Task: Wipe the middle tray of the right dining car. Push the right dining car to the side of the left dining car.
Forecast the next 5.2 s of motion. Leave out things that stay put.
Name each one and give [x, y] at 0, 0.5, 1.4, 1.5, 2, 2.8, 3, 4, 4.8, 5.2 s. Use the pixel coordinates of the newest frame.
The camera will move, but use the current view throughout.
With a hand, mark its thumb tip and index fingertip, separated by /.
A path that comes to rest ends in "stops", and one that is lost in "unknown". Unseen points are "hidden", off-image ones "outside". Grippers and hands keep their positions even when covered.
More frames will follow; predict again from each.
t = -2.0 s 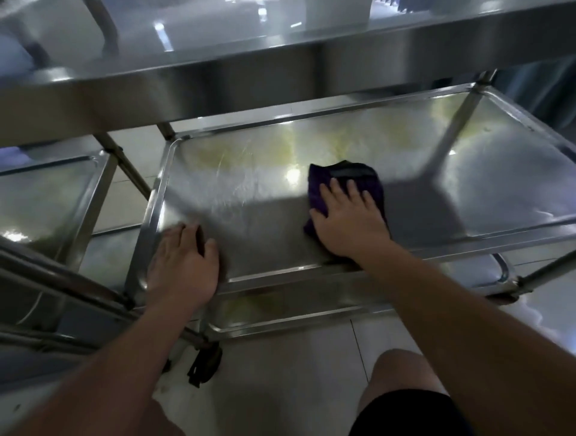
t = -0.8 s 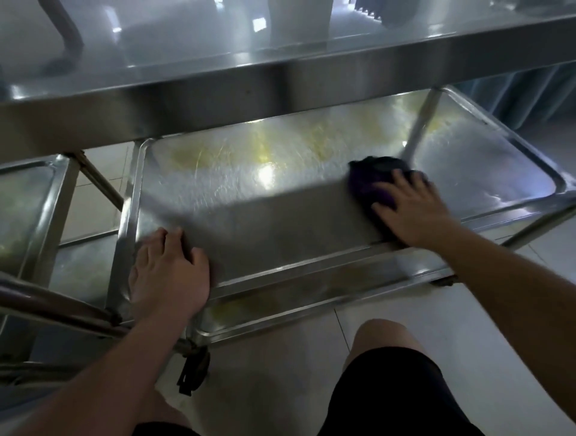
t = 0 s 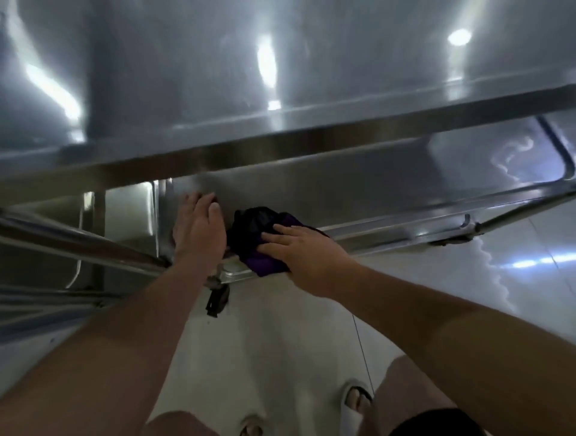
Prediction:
purple cleaning cloth: [266, 237] [409, 393] hidden hidden hidden hidden hidden outside outside outside
left hand: [212, 202]/[210, 193] [280, 397]/[260, 367] unknown
right hand: [284, 261]/[255, 242] outside/[424, 420] unknown

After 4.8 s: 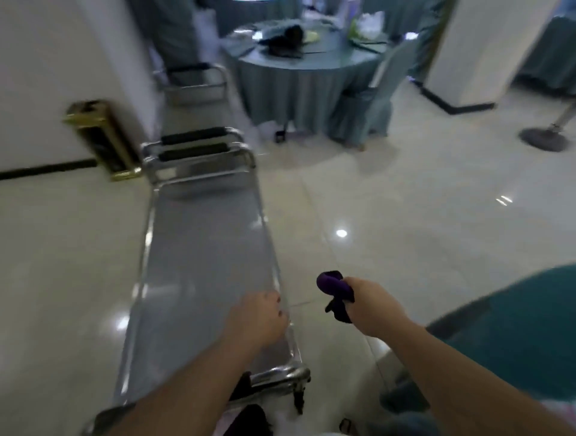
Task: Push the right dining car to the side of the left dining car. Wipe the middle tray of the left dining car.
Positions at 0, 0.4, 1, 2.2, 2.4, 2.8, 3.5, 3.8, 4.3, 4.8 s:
purple cleaning cloth: [336, 290] [264, 281] [223, 277] [306, 264] [321, 262] [313, 297] [285, 359] [285, 379] [225, 315] [262, 355]
left hand: [281, 307]/[275, 301] [219, 331]/[215, 327] [220, 309]/[209, 314] [329, 302]/[322, 315] [346, 299]/[342, 315] [336, 336]/[331, 348] [289, 382]/[288, 385] [289, 382]/[295, 378] stops
right hand: [346, 302]/[338, 297] [272, 289]/[268, 287] [235, 276]/[232, 277] [308, 260]/[310, 259] [323, 258]/[324, 262] [318, 293]/[315, 299] [286, 352]/[277, 360] [294, 377]/[277, 386] [231, 317]/[219, 317] [268, 355]/[259, 361]

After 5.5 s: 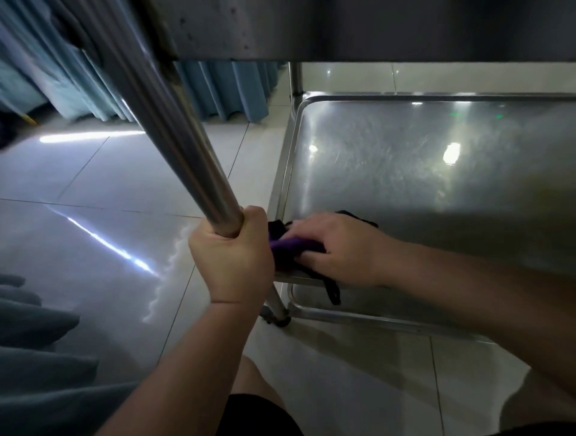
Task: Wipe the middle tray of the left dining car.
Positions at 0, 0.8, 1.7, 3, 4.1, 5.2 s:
purple cleaning cloth: [301, 246] [291, 247] [293, 260] outside outside outside
left hand: [254, 211]/[252, 231] [253, 211]/[251, 229] [249, 213]/[241, 229] [498, 319]/[448, 258] outside outside
right hand: [296, 255]/[275, 239] [266, 255]/[268, 240] [282, 258]/[287, 263] outside outside outside

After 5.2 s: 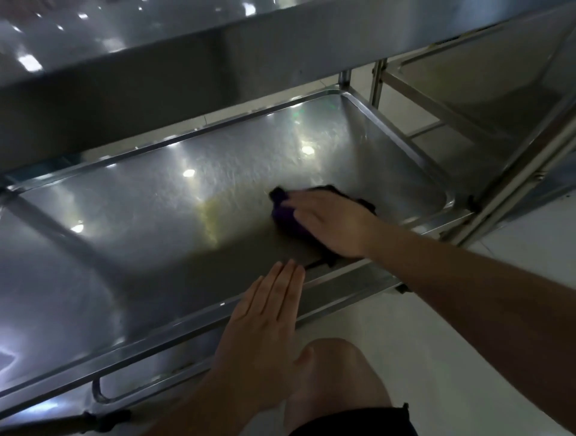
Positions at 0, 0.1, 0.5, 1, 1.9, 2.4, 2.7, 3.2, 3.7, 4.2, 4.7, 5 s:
purple cleaning cloth: [304, 218] [315, 219] [318, 171] [400, 172] [307, 190] [309, 204] [273, 179] [198, 257] [105, 274] [102, 336] outside [164, 401]
left hand: [317, 343]/[293, 270] [319, 343]/[293, 271] [316, 348]/[294, 271] [317, 350]/[296, 272] [159, 305]/[151, 275] [81, 303]/[76, 286] [79, 305]/[81, 292] [50, 304]/[50, 283] [46, 304]/[53, 279] [28, 307]/[40, 283] outside/[26, 367] outside
right hand: [299, 209]/[290, 204] [313, 217]/[298, 206] [314, 169]/[312, 174] [395, 158]/[395, 159] [295, 178]/[297, 184] [301, 192]/[301, 186] [261, 172]/[265, 175] [178, 258]/[175, 243] [76, 283]/[86, 258] [96, 352]/[85, 319] outside [153, 395]/[163, 399]

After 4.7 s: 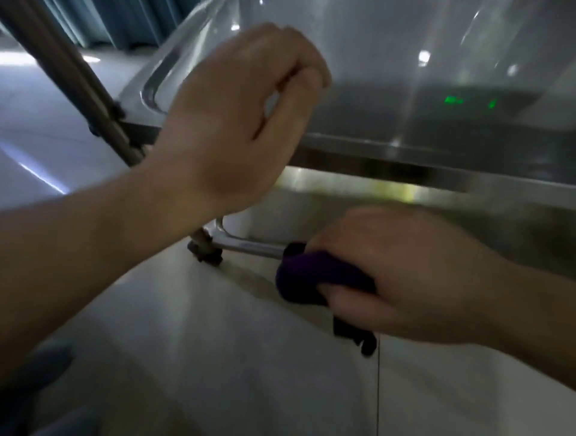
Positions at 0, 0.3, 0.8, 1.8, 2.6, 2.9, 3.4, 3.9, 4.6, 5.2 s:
purple cleaning cloth: [322, 279] [317, 256] [334, 160] [237, 209] [238, 211] [239, 166] [246, 237] [328, 252] [443, 273] [548, 294]
left hand: [297, 65]/[310, 82] [254, 254]/[254, 259] [188, 244]/[178, 228] [198, 212]/[193, 218] [201, 211]/[197, 216] [200, 210]/[195, 217] [199, 209]/[198, 217] [209, 256]/[187, 245] [371, 299]/[387, 267] [485, 327]/[491, 283]
right hand: [323, 290]/[314, 269] [311, 241]/[314, 253] [344, 140]/[348, 147] [231, 219]/[228, 198] [236, 216]/[226, 203] [223, 170]/[230, 155] [236, 252]/[231, 229] [323, 273]/[315, 247] [444, 292]/[426, 262] [545, 310]/[528, 277]

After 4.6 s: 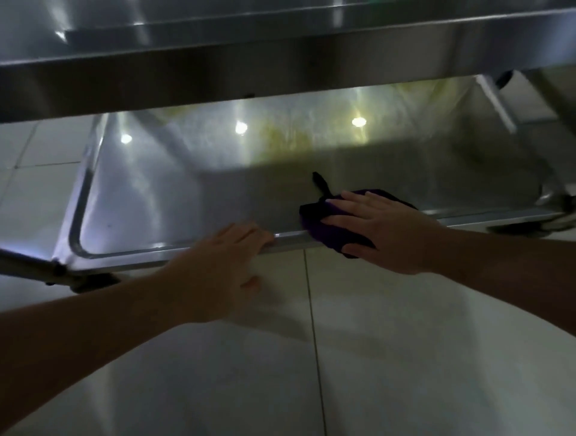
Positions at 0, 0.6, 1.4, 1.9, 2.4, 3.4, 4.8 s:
purple cleaning cloth: [342, 220] [455, 210] [495, 155] [498, 148] [459, 145] [366, 159] [390, 148]
left hand: [261, 275]/[275, 231] [396, 266]/[395, 216] [405, 261]/[399, 215] [399, 265]/[396, 216] [397, 268]/[395, 217] [373, 273]/[391, 231] [146, 216]/[121, 193]
right hand: [345, 242]/[324, 213] [454, 229]/[435, 198] [479, 149]/[493, 128] [486, 138]/[495, 118] [454, 142]/[459, 119] [348, 158]/[357, 131] [376, 146]/[405, 134]

